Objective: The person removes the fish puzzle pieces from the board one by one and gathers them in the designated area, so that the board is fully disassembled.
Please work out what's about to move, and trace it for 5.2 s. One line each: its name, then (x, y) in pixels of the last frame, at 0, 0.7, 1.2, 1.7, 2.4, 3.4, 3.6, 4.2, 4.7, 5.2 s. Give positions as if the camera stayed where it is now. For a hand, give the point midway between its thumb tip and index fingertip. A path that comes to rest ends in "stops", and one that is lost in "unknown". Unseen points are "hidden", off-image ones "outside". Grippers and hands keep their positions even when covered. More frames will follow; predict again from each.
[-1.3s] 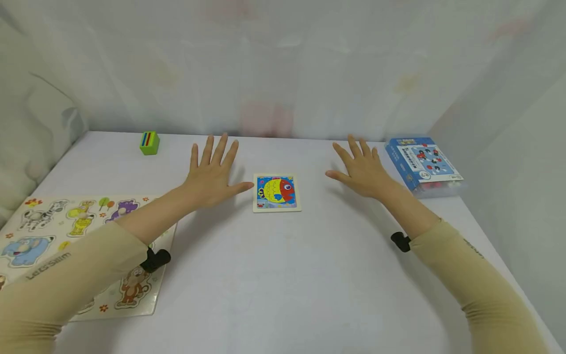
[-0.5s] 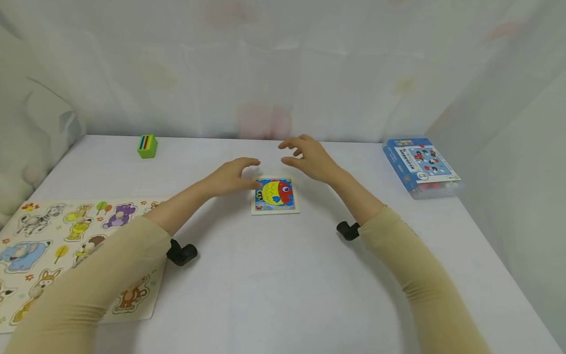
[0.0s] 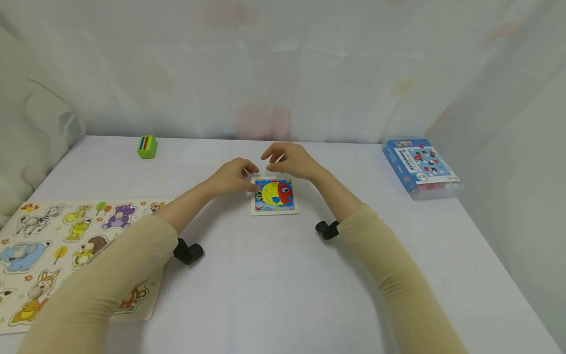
right hand: (259, 164) (253, 179) (252, 183) stops

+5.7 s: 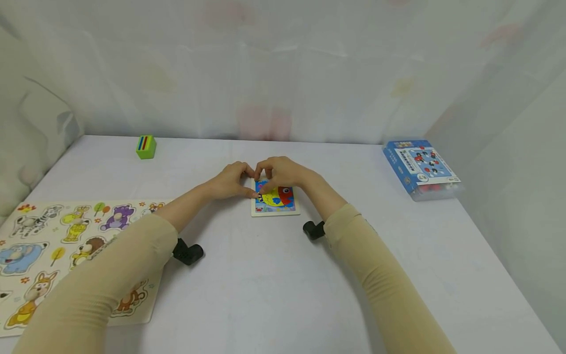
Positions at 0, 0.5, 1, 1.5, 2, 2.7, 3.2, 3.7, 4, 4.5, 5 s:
mostly blue corner jigsaw piece: (259, 184) (259, 184) (259, 184) (259, 184) (261, 183) (261, 183) (266, 178) (292, 172) (307, 171) (317, 173) (316, 175)
left hand: (249, 186) (249, 187) (249, 187) (249, 187) (250, 187) (250, 187) (256, 185) (260, 187) stops
right hand: (251, 187) (250, 186) (253, 183) (254, 182) (253, 180) (255, 180) (260, 172) (285, 164) (297, 163) (307, 166) (309, 168)

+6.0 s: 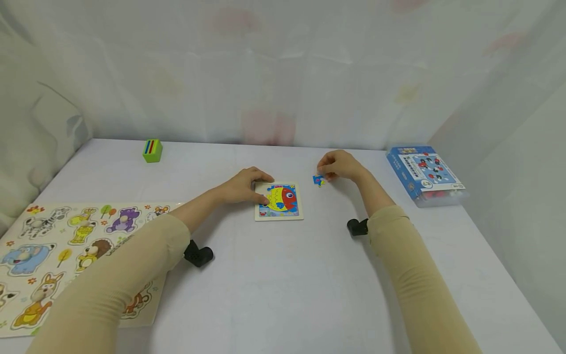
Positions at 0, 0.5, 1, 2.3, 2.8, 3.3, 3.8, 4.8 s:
right hand: (313, 170) (303, 168) (285, 173) (268, 191) (267, 194) (267, 193) (266, 192) (267, 184)

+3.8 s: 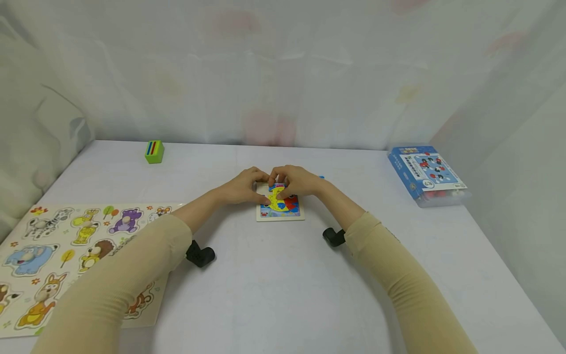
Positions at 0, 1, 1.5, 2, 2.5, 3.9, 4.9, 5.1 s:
yellow and blue edge jigsaw piece: (277, 190) (276, 188) (281, 181) (300, 173) (319, 171) (335, 178) stops
right hand: (267, 192) (269, 184) (276, 174) (295, 168) (315, 166) (330, 173) stops

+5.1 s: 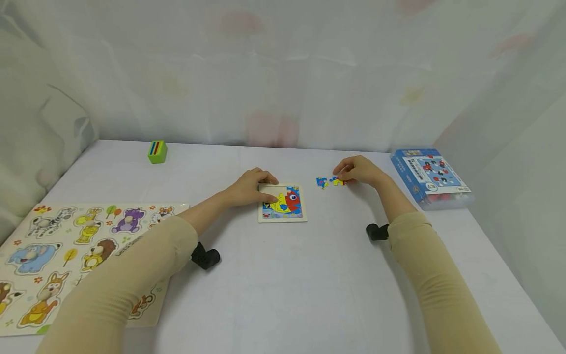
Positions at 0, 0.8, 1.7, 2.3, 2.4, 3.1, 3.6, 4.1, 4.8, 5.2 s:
red and blue fish-eye jigsaw piece: (293, 192) (293, 192) (293, 192) (293, 194) (294, 194) (293, 194) (293, 193) (292, 191) (295, 185) (310, 181)
left hand: (270, 192) (271, 192) (283, 192) stops
right hand: (332, 174) (309, 172) (285, 189) (285, 195) (285, 196) (285, 196) (285, 196) (285, 189) (289, 182) (303, 176)

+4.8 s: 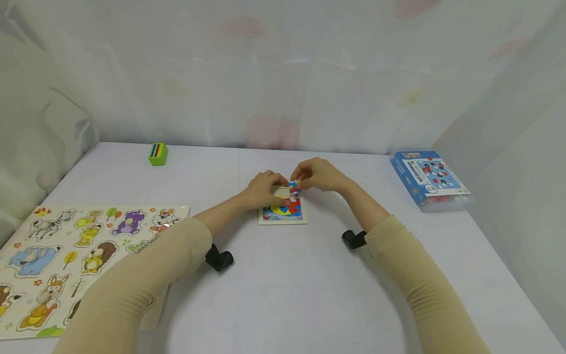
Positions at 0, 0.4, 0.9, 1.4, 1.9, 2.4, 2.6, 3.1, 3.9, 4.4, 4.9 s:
red and blue fish-eye jigsaw piece: (295, 187) (310, 182) (327, 179) (346, 176) (353, 178) (355, 182) stops
left hand: (283, 195) (283, 195) (283, 195) (283, 195) (286, 196) (286, 196) (286, 196) (286, 196) (286, 196) (277, 193) (264, 198)
right hand: (290, 184) (303, 177) (322, 172) (340, 169) (348, 172) (350, 176) (349, 178) (347, 178) (340, 171) (315, 173) (291, 183)

